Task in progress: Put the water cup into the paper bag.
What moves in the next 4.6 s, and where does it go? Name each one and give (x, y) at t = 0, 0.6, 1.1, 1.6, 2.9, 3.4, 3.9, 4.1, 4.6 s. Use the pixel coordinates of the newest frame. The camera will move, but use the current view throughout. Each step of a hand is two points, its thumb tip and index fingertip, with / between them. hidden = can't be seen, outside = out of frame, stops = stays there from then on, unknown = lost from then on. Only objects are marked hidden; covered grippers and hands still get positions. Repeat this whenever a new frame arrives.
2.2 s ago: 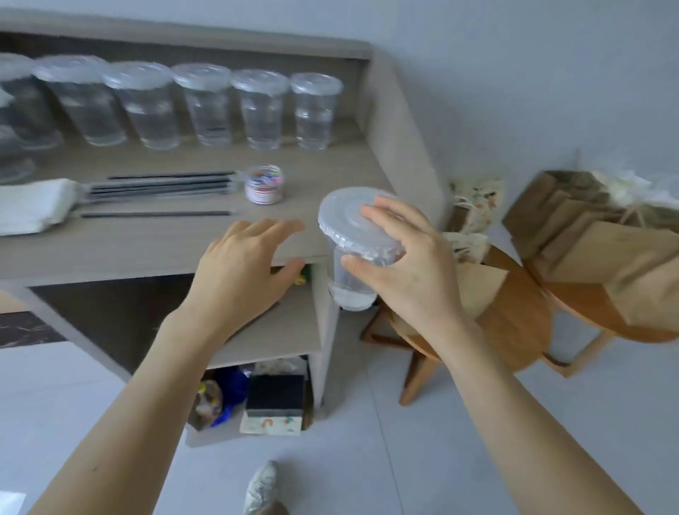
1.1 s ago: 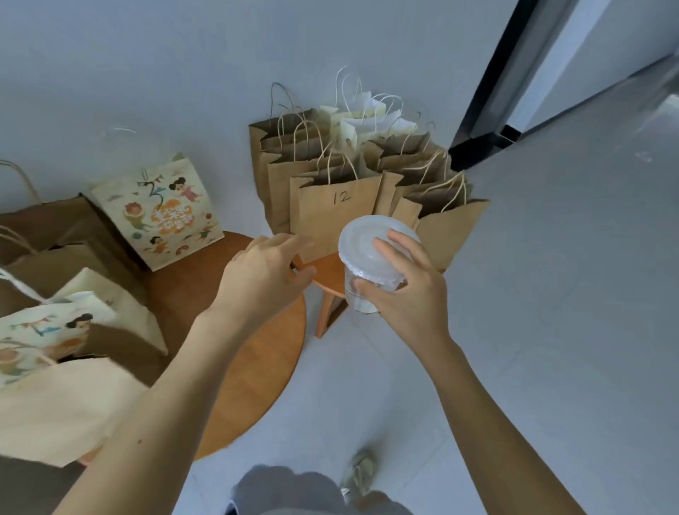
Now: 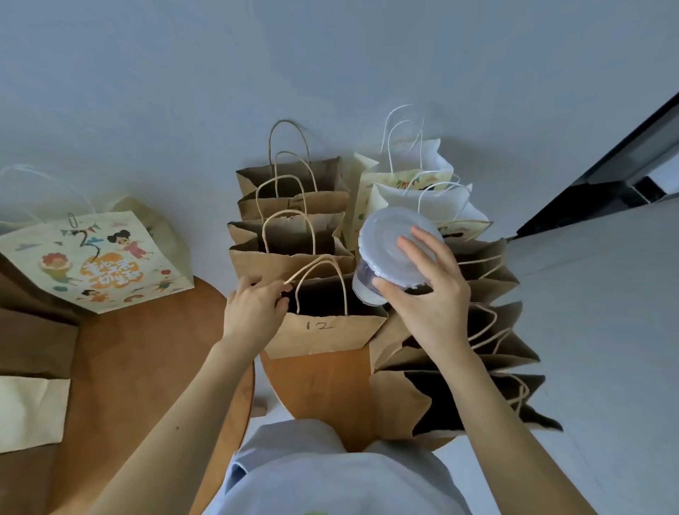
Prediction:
clear lidded water cup: (390, 255) (378, 258) (315, 279) (302, 292) (303, 312) (304, 319) (327, 324) (323, 319) hidden
brown paper bag marked 12: (324, 319) (317, 309) (300, 308) (312, 298) (317, 303) (319, 304) (323, 311) (319, 306) (328, 373)
left hand: (281, 293)/(283, 286) (313, 337)/(280, 265) (306, 332)/(262, 261) (303, 326)/(261, 258) (300, 338)/(267, 263) (302, 337)/(264, 264) (301, 338)/(269, 267) (292, 319)/(274, 264) (306, 405)/(280, 348)
right hand: (380, 276)/(401, 238) (371, 281)/(385, 240) (315, 302)/(315, 268) (310, 318)/(304, 292) (310, 331)/(304, 308) (315, 336)/(306, 315) (346, 337)/(329, 317) (333, 313)/(326, 305) (366, 380)/(358, 363)

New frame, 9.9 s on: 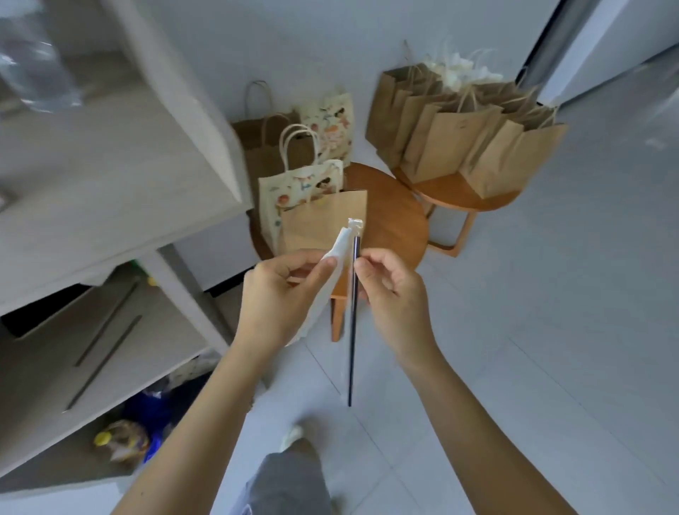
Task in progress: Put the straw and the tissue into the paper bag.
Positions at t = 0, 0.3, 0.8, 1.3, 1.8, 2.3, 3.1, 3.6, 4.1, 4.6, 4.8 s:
black wrapped straw: (353, 316) (413, 243) (494, 151) (509, 108) (495, 69) (500, 62) (476, 91) hidden hidden hidden hidden
white tissue: (324, 285) (439, 193) (521, 133) (536, 93) (515, 43) (521, 35) (487, 70) hidden hidden hidden hidden
left hand: (335, 259)/(345, 260) (427, 212)/(437, 207) (500, 145)/(507, 138) (514, 104)/(509, 100) (452, 99)/(449, 97) (462, 128)/(437, 104) (462, 127)/(431, 102) (459, 119)/(434, 96) (473, 79)/(454, 73) (484, 139)/(463, 134) (491, 188)/(466, 182)
right hand: (354, 259)/(346, 258) (435, 204)/(431, 205) (512, 126)/(512, 119) (524, 87)/(519, 88) (507, 44)/(501, 50) (513, 36)/(507, 43) (478, 78)/(470, 78) (473, 92)/(463, 85) (483, 70)/(473, 66) (479, 122)/(470, 121) (484, 168)/(471, 172)

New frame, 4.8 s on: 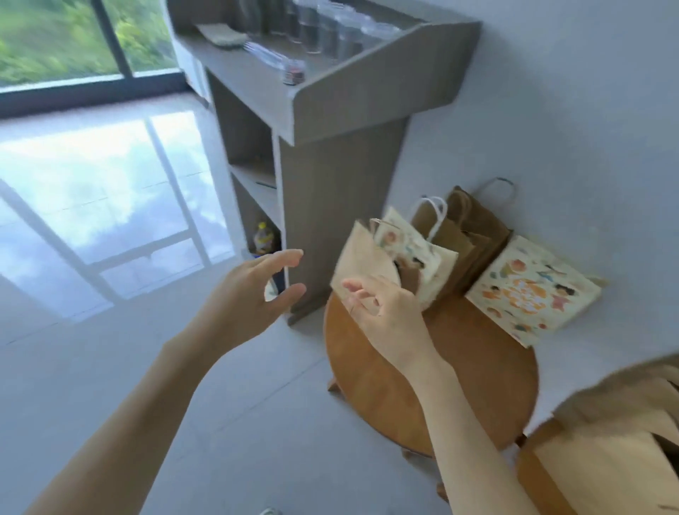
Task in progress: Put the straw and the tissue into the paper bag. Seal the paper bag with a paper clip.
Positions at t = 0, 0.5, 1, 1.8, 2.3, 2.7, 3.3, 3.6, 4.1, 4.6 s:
blue paper clip: hidden hidden hidden hidden hidden (289, 45) (263, 56) (254, 98) (247, 320) outside
left hand: (301, 286)/(305, 254) (186, 158)/(189, 139) (222, 74)/(228, 67) (271, 55)/(286, 56) (272, 54)/(288, 57) (270, 54)/(285, 58) (247, 59)/(263, 64) (241, 89)/(260, 96) (261, 275)/(298, 292) (529, 480)/(564, 494)
right hand: (344, 295)/(338, 281) (217, 163)/(215, 155) (235, 79)/(235, 72) (287, 61)/(292, 66) (287, 59)/(288, 59) (291, 48)/(284, 43) (265, 59)/(266, 47) (256, 105)/(254, 86) (247, 320)/(253, 308) outside

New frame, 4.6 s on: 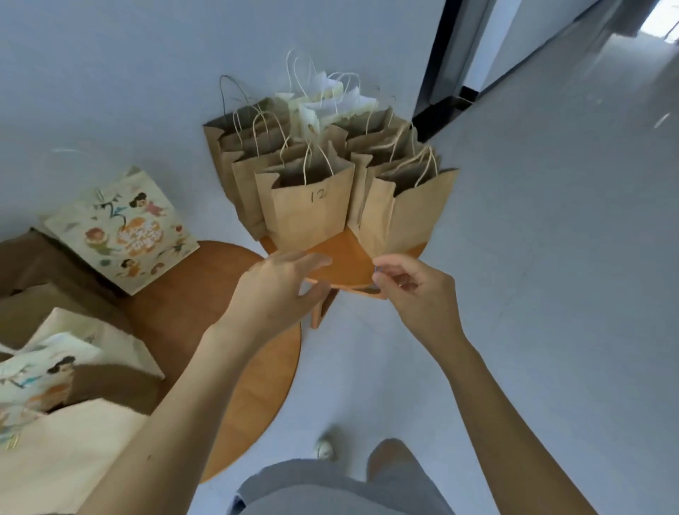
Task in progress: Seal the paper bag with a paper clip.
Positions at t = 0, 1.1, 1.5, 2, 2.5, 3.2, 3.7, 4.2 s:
brown paper bag marked 12: (308, 207) (308, 197) (309, 202) (310, 196) (308, 193) (309, 190) (308, 187) (307, 183)
blue paper clip: (377, 270) (329, 155) (311, 162) (302, 166) stops
left hand: (328, 279)/(331, 256) (318, 189)/(286, 150) (295, 184)/(290, 172) (298, 166)/(299, 175) stops
right hand: (374, 273)/(370, 260) (329, 155)/(323, 153) (310, 158)/(306, 156) (301, 158)/(297, 158) stops

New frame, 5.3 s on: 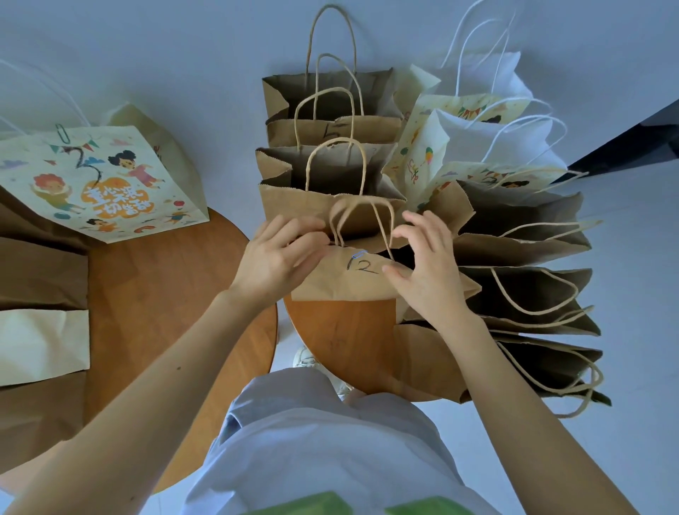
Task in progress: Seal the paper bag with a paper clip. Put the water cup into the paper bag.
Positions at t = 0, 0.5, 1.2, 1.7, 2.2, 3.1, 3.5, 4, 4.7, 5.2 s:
brown paper bag marked 12: (348, 272) (355, 273) (287, 313) (110, 270) (89, 236) (98, 255) (98, 255) hidden hidden hidden
blue paper clip: (359, 255) (359, 258) (280, 284) (108, 247) (82, 213) hidden hidden hidden hidden hidden
left hand: (324, 243)/(324, 229) (296, 251)/(295, 252) (203, 310)/(205, 314) (11, 265)/(21, 262) outside/(12, 227) outside unknown
right hand: (387, 262)/(392, 231) (412, 270)/(407, 224) (336, 260)/(336, 255) (175, 236)/(184, 236) (149, 202)/(150, 202) outside unknown

